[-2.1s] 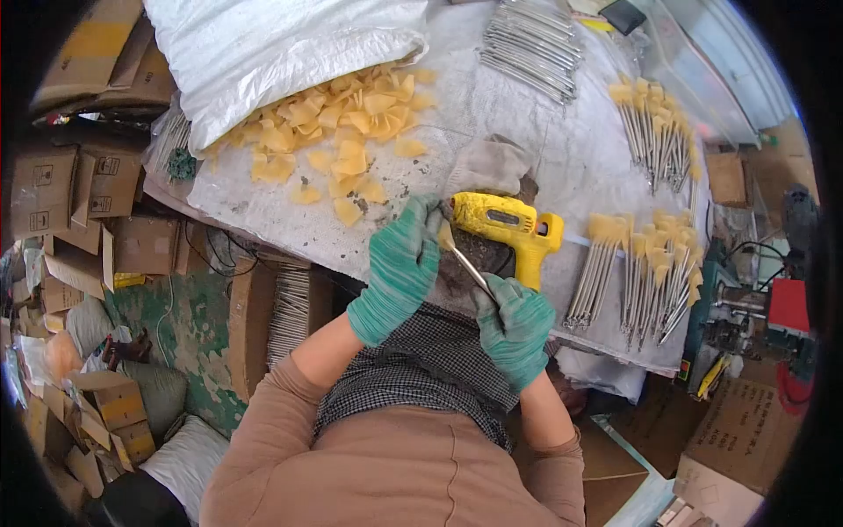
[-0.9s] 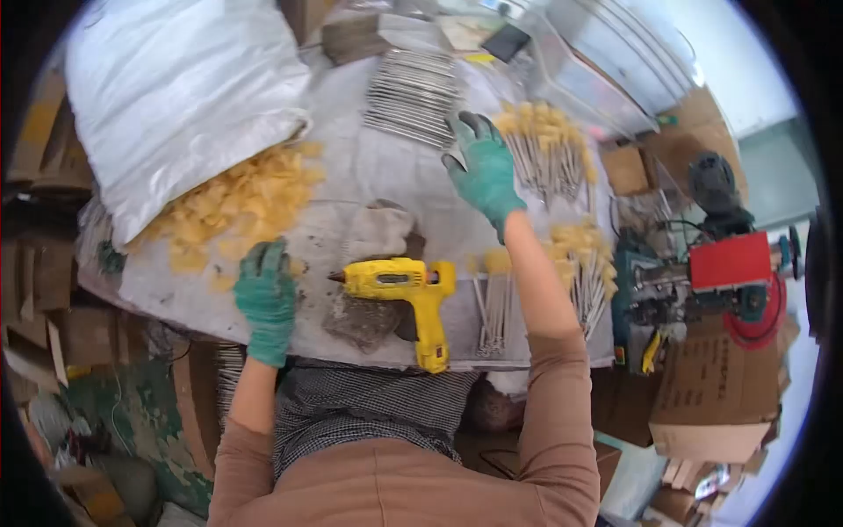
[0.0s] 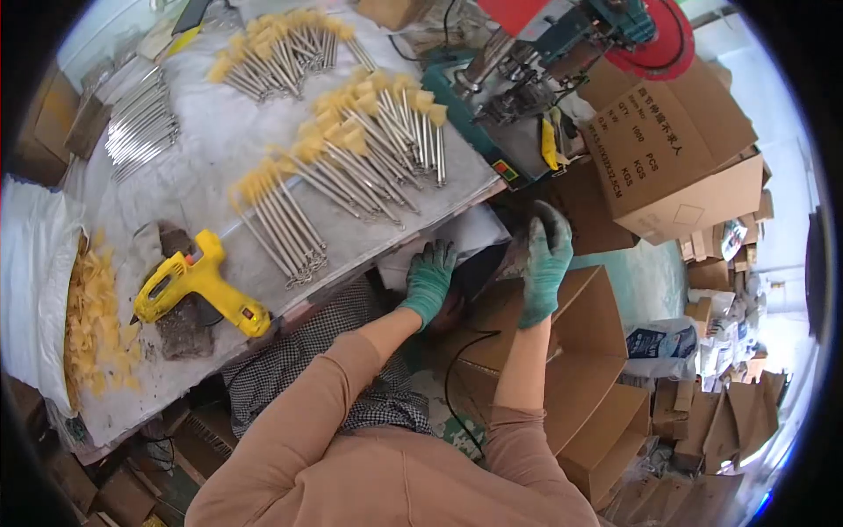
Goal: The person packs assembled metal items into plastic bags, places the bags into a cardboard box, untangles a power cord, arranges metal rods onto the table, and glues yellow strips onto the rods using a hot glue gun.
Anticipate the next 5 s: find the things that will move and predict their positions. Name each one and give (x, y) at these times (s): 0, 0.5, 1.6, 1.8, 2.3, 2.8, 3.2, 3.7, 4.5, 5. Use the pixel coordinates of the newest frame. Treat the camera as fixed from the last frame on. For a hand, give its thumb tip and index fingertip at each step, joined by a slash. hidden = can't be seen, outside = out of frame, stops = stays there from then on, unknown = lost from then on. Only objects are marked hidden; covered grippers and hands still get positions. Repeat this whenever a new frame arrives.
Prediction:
clear plastic bag: (445, 248) (487, 242) (551, 297) (532, 353) (201, 362) (142, 177) (137, 116) (128, 144) stops
bunch of metal back scratchers: (320, 42) (320, 42) (320, 42) (320, 42) (320, 42) (320, 44) (315, 26) (368, 1) (328, 27) outside
left hand: (448, 267)/(450, 242) (459, 260)/(446, 232) (521, 231)/(517, 226) (491, 243)/(492, 238) (118, 273)/(139, 246) (82, 174)/(96, 176) (72, 83)/(88, 91) (66, 111)/(83, 117) (65, 111)/(84, 121) (72, 109)/(91, 115)
right hand: (537, 222)/(539, 205) (525, 252)/(526, 239) (501, 258)/(505, 245) (497, 249)/(494, 243) (351, 82)/(350, 64) (303, 37)/(343, 28) (303, 33)/(331, 20) (340, 10)/outside (324, 31)/(340, 25) (347, 9)/outside

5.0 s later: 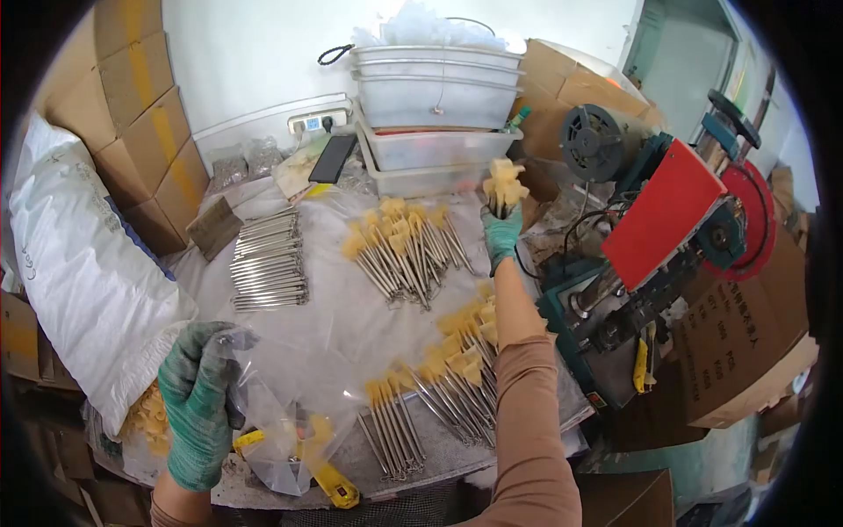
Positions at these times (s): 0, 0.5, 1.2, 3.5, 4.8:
clear plastic bag: (292, 415) (318, 345) (350, 475) outside (352, 491)
bunch of metal back scratchers: (502, 198) (538, 314) (434, 444) outside (381, 498)
bunch of metal back scratchers: hidden (435, 244) (435, 244) (435, 244) (419, 233)
left hand: (221, 340)/(242, 345) (298, 285)/(307, 278) (322, 439)/(335, 442) outside (289, 486)/(301, 485)
right hand: (478, 212)/(488, 199) (503, 299)/(484, 283) (434, 477)/(474, 424) outside/(455, 521) (410, 237)/(436, 209)

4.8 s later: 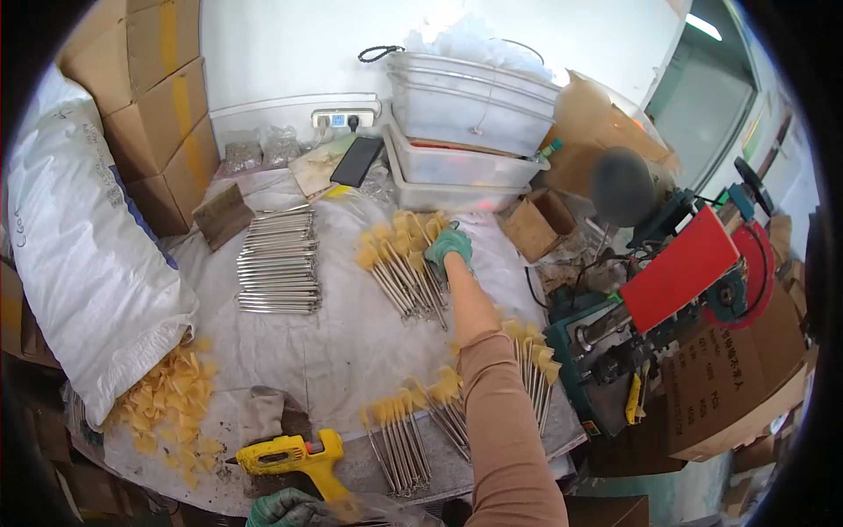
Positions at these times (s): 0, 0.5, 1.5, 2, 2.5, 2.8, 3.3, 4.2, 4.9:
clear plastic bag: (375, 513) (375, 512) outside outside outside outside (366, 526) outside outside
bunch of metal back scratchers: (402, 519) outside outside hidden hidden hidden hidden hidden hidden
bunch of metal back scratchers: (437, 250) (464, 246) outside outside outside outside outside outside hidden
bunch of metal back scratchers: (411, 270) (411, 270) (411, 270) (411, 270) (411, 270) (422, 268) (432, 218) outside outside
left hand: (308, 508)/(321, 507) (302, 499)/(314, 500) (299, 526)/(310, 519) outside outside (301, 520)/(308, 519) (306, 523)/(310, 517) outside outside
right hand: (428, 253)/(457, 227) (450, 242)/(462, 221) outside/(372, 504) outside (422, 303)/(454, 272) (408, 267)/(448, 238) (426, 235)/(449, 204) outside outside

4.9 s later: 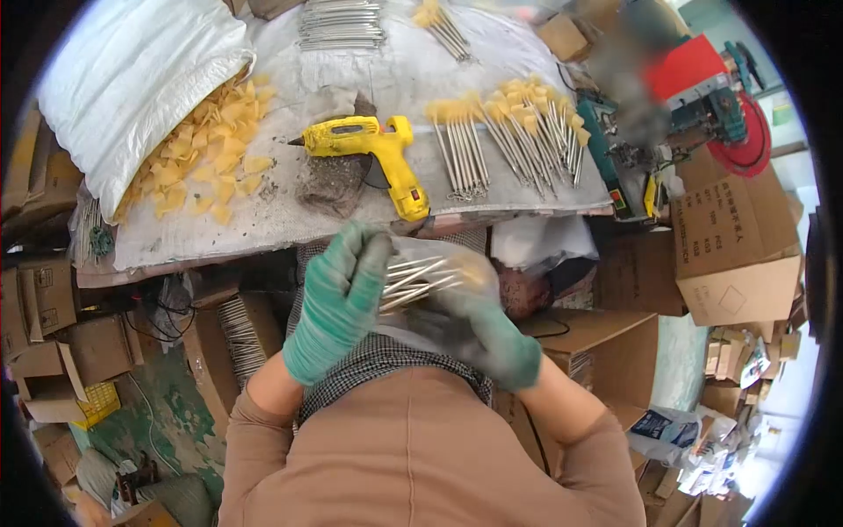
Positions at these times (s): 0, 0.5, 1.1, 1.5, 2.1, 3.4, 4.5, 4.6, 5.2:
clear plastic bag: (432, 292) (439, 234) (440, 220) (422, 268) (410, 302) (433, 309) (405, 318) (410, 320) (442, 294)
bunch of metal back scratchers: (428, 281) (438, 246) (438, 233) (422, 271) (400, 302) hidden hidden hidden hidden
bunch of metal back scratchers: (443, 29) (443, 29) outside (428, 210) (455, 301) (417, 299) hidden hidden hidden
left hand: (385, 253)/(390, 248) (382, 196)/(392, 207) (372, 191)/(377, 162) (387, 208)/(379, 182) (390, 250)/(381, 236) (363, 392)/(356, 345) (379, 272)/(398, 262) (397, 278)/(414, 267) (395, 258)/(398, 236)
right hand: (449, 290)/(418, 270) (443, 51)/(462, 24) (464, 8)/outside (440, 251)/(420, 236) (436, 329)/(423, 297) (518, 256)/(517, 248) (502, 273)/(463, 261) (478, 266)/(448, 249) (439, 288)/(420, 268)

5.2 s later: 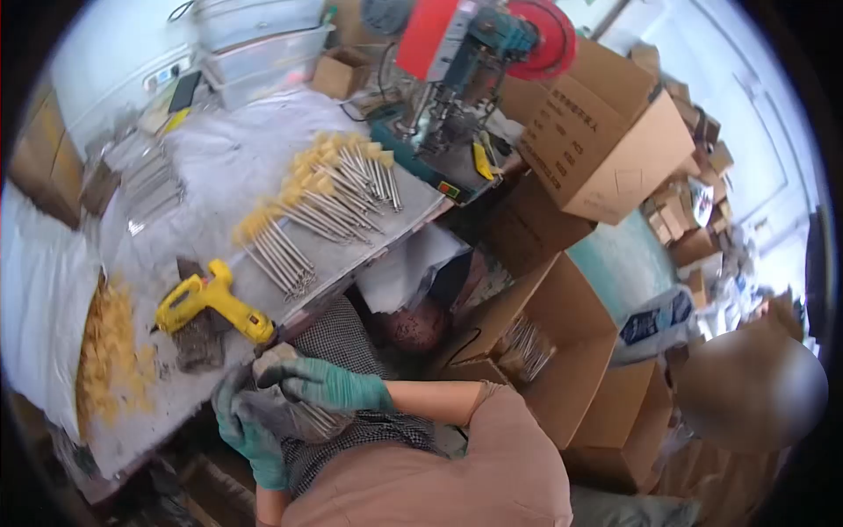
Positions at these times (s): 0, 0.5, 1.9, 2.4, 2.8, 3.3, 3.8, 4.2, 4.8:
clear plastic bag: (296, 395) (314, 392) (315, 383) (325, 386) (329, 387) (322, 398) (332, 369) (346, 375) (564, 312)
left hand: (243, 390)/(242, 370) (281, 388)/(278, 380) (302, 398)/(292, 400) (288, 387)/(287, 381) (309, 392)/(293, 372) (284, 383)/(285, 369) (298, 388)/(277, 370) (360, 413)/(333, 381) (351, 328)/(356, 314)
right hand: (286, 394)/(268, 386) (296, 411)/(279, 392) (298, 402)/(290, 388) (307, 392)/(307, 376) (318, 387)/(314, 367) (316, 375)/(310, 365) (371, 339)/(369, 326) (376, 405)/(373, 338) (565, 323)/(587, 300)

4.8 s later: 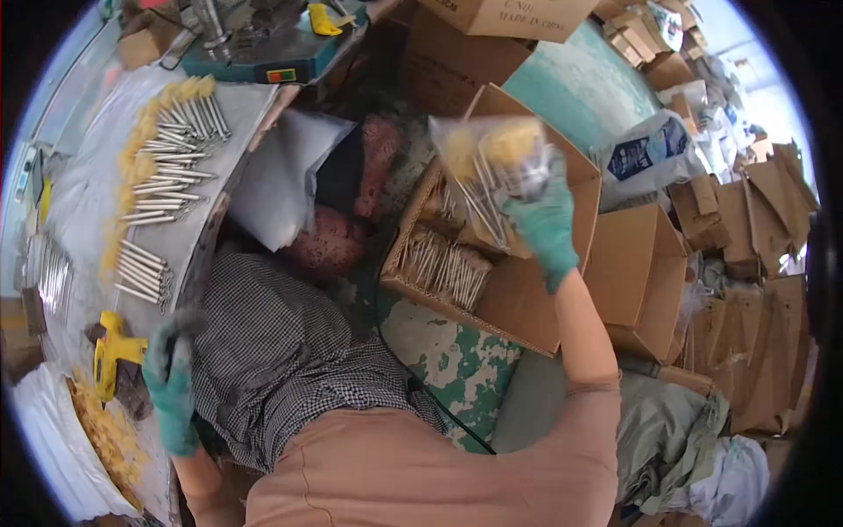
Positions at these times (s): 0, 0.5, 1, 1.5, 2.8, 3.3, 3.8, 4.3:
clear plastic bag: (494, 178) (437, 256) (446, 262) (442, 266) (440, 282) hidden hidden hidden
left hand: (179, 343)/(182, 320) (161, 372)/(162, 360) (200, 360)/(202, 346) (202, 349)/(202, 334) (203, 356)/(204, 341) (203, 295)/(192, 275) (220, 268)/(204, 251) (306, 215)/(281, 202)
right hand: (500, 197)/(531, 150) (444, 249)/(441, 241) (424, 260)/(439, 262) (424, 252)/(414, 254) (434, 254)/(435, 249) (424, 258)/(415, 243) (462, 233)/(452, 211) (495, 119)/(495, 110)

